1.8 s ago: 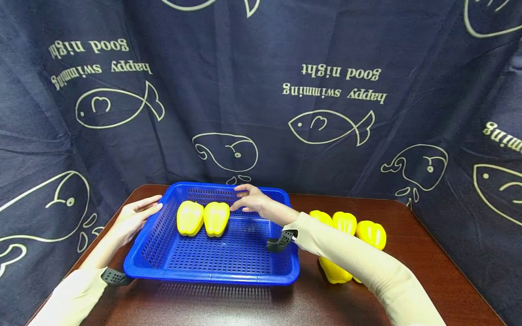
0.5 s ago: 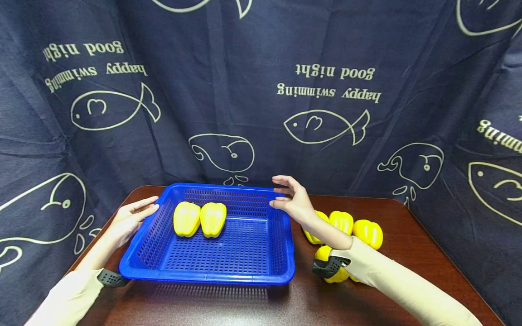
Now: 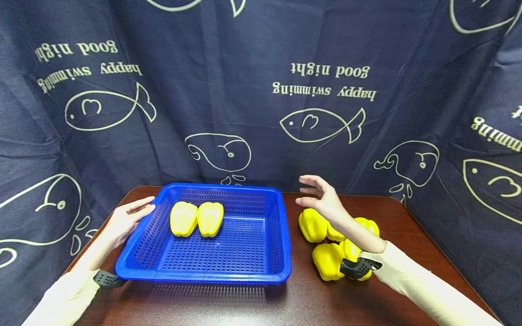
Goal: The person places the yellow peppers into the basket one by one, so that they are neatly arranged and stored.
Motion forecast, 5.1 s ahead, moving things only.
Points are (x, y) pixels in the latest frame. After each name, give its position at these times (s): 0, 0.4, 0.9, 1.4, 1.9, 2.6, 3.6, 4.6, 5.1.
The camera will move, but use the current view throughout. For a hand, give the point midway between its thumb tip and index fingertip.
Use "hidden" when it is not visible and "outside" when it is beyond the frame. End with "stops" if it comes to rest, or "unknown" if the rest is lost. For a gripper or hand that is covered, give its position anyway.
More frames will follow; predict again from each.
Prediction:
right hand: (300, 189) (323, 195) (349, 210) (362, 221) (374, 222) (374, 223) (371, 229) (374, 233) (375, 232)

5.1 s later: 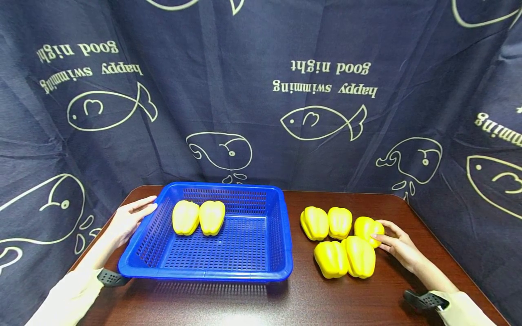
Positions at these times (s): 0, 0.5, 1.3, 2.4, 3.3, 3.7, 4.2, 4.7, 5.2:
small yellow bell pepper: (369, 231) (370, 230) (377, 220) (358, 207) (319, 202) (295, 203) (268, 203) (250, 206) (243, 210)
right hand: (377, 231) (378, 229) (388, 218) (366, 205) (327, 197) (302, 196) (273, 197) (255, 198) (245, 203)

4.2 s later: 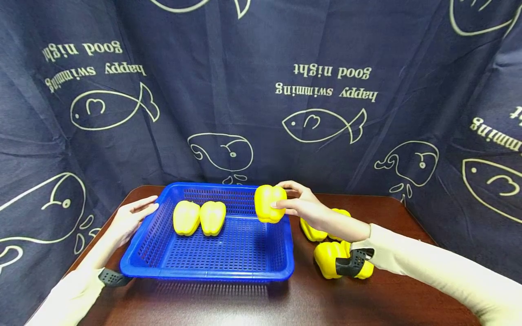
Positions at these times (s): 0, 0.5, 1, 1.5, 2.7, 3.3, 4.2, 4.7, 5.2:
small yellow bell pepper: (270, 204) (252, 206) (245, 211) (240, 215) stops
right hand: (275, 197) (257, 199) (247, 203) (241, 209) (238, 213) (240, 212) (241, 212) (244, 204) (256, 197)

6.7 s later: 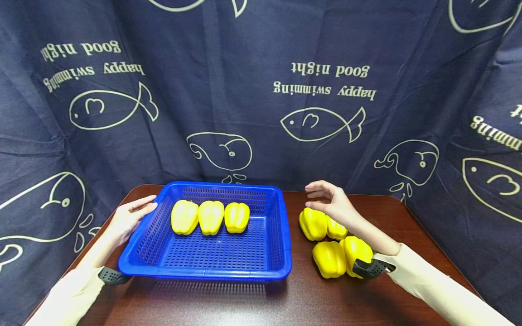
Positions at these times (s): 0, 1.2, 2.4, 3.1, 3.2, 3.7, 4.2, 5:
large yellow bell pepper: (356, 255) (356, 255) (356, 255) (358, 257) (358, 257) (359, 258) (364, 253) (361, 240)
right hand: (307, 197) (353, 226) (361, 246) (362, 251) (362, 252) (364, 252) (370, 248) (368, 235)

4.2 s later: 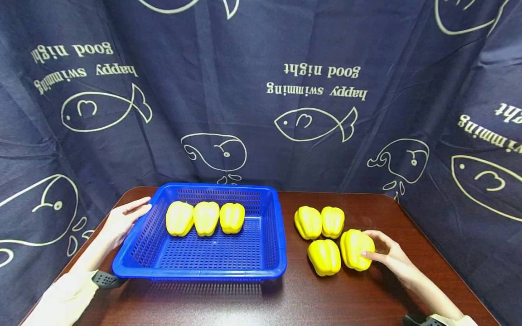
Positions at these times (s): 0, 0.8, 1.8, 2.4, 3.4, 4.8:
large yellow bell pepper: (357, 250) (354, 238) (325, 222) (294, 216) (245, 216) (200, 228)
right hand: (363, 245) (361, 232) (329, 217) (299, 210) (248, 208) (201, 221)

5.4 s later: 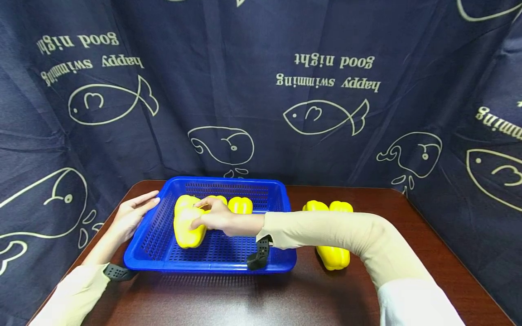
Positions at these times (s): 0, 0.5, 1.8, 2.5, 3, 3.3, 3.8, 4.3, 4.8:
large yellow bell pepper: (190, 227) (184, 232) (178, 242) stops
right hand: (191, 219) (184, 224) (181, 235) (187, 231) (194, 226) (201, 222) (215, 216) (229, 212) (254, 204)

